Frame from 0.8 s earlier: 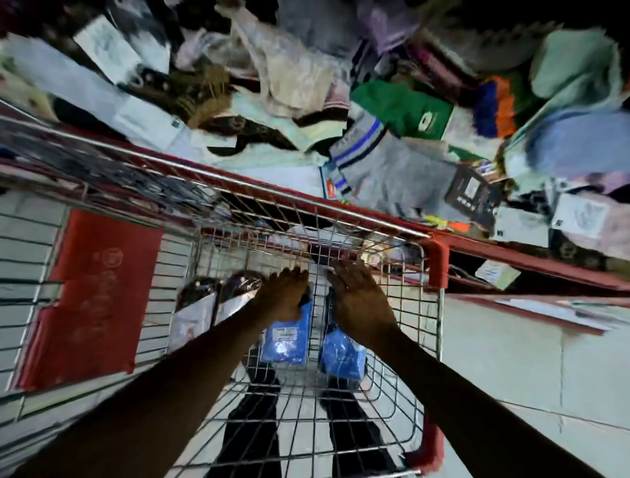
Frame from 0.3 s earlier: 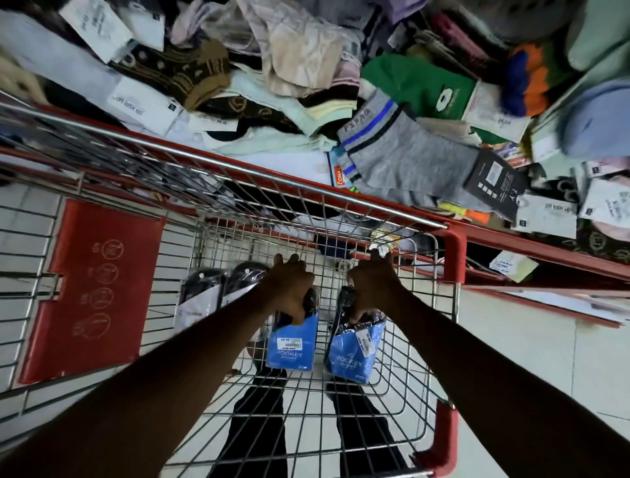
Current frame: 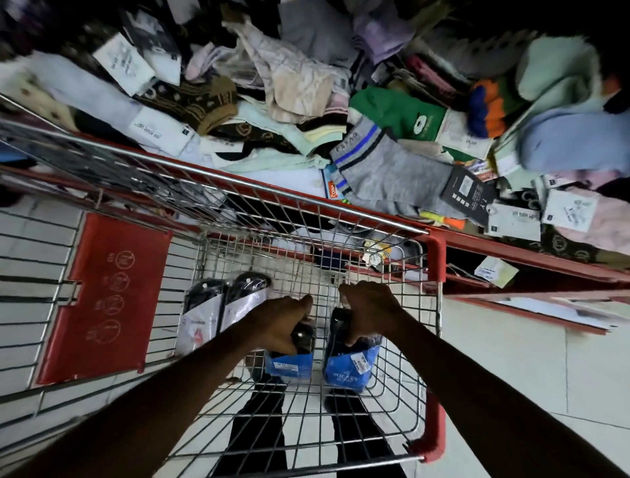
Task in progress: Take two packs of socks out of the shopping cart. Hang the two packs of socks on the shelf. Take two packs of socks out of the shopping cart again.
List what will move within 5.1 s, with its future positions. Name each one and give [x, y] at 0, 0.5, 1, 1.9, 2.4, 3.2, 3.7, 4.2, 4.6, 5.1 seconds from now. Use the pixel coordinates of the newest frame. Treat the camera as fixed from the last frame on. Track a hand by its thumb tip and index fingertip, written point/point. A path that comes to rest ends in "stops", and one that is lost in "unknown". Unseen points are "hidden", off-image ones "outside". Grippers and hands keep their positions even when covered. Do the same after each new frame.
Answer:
blue and black Jockey sock pack: [291, 351] [268, 253] hidden hidden hidden hidden hidden hidden hidden hidden
blue and black Jockey sock pack: [350, 353] [378, 239] hidden outside outside stops
grey and black Reebok sock pack: [200, 317] [200, 317] [200, 317] [200, 317] [200, 317] [200, 317] [200, 323] [193, 338] [164, 301] hidden
grey and black Reebok sock pack: [243, 304] [243, 304] [243, 304] [243, 304] [243, 304] [243, 304] [251, 314] [241, 332] [236, 287] hidden
left hand: [287, 348]/[301, 315] [270, 252]/[292, 145] unknown
right hand: [346, 347]/[346, 299] [383, 236]/[391, 157] unknown

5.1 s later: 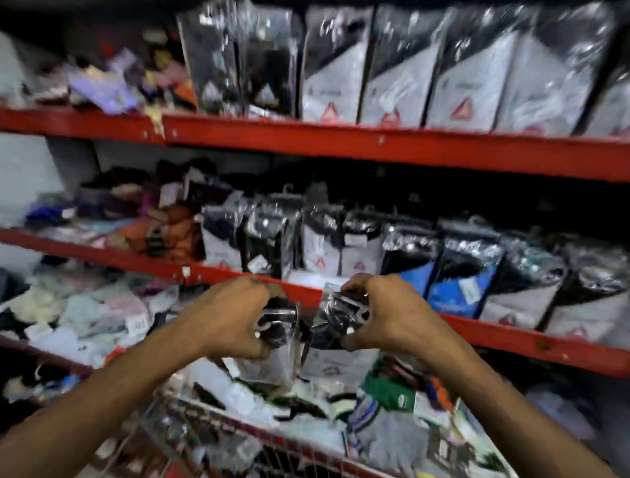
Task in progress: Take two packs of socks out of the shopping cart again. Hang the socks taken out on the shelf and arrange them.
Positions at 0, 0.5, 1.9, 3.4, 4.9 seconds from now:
grey and black Reebok sock pack: [271, 347] [301, 248] [309, 254] [315, 256] [315, 256]
grey and black Reebok sock pack: [340, 340] [361, 241] [350, 257] stops
left hand: [266, 349]/[283, 306] [305, 239]/[311, 206] [318, 232]/[323, 210] [320, 240]/[322, 222] [323, 265]/[317, 228]
right hand: [345, 348]/[342, 303] [361, 234]/[359, 199] [341, 232]/[348, 219] [377, 241]/[386, 221] [342, 261]/[352, 227]

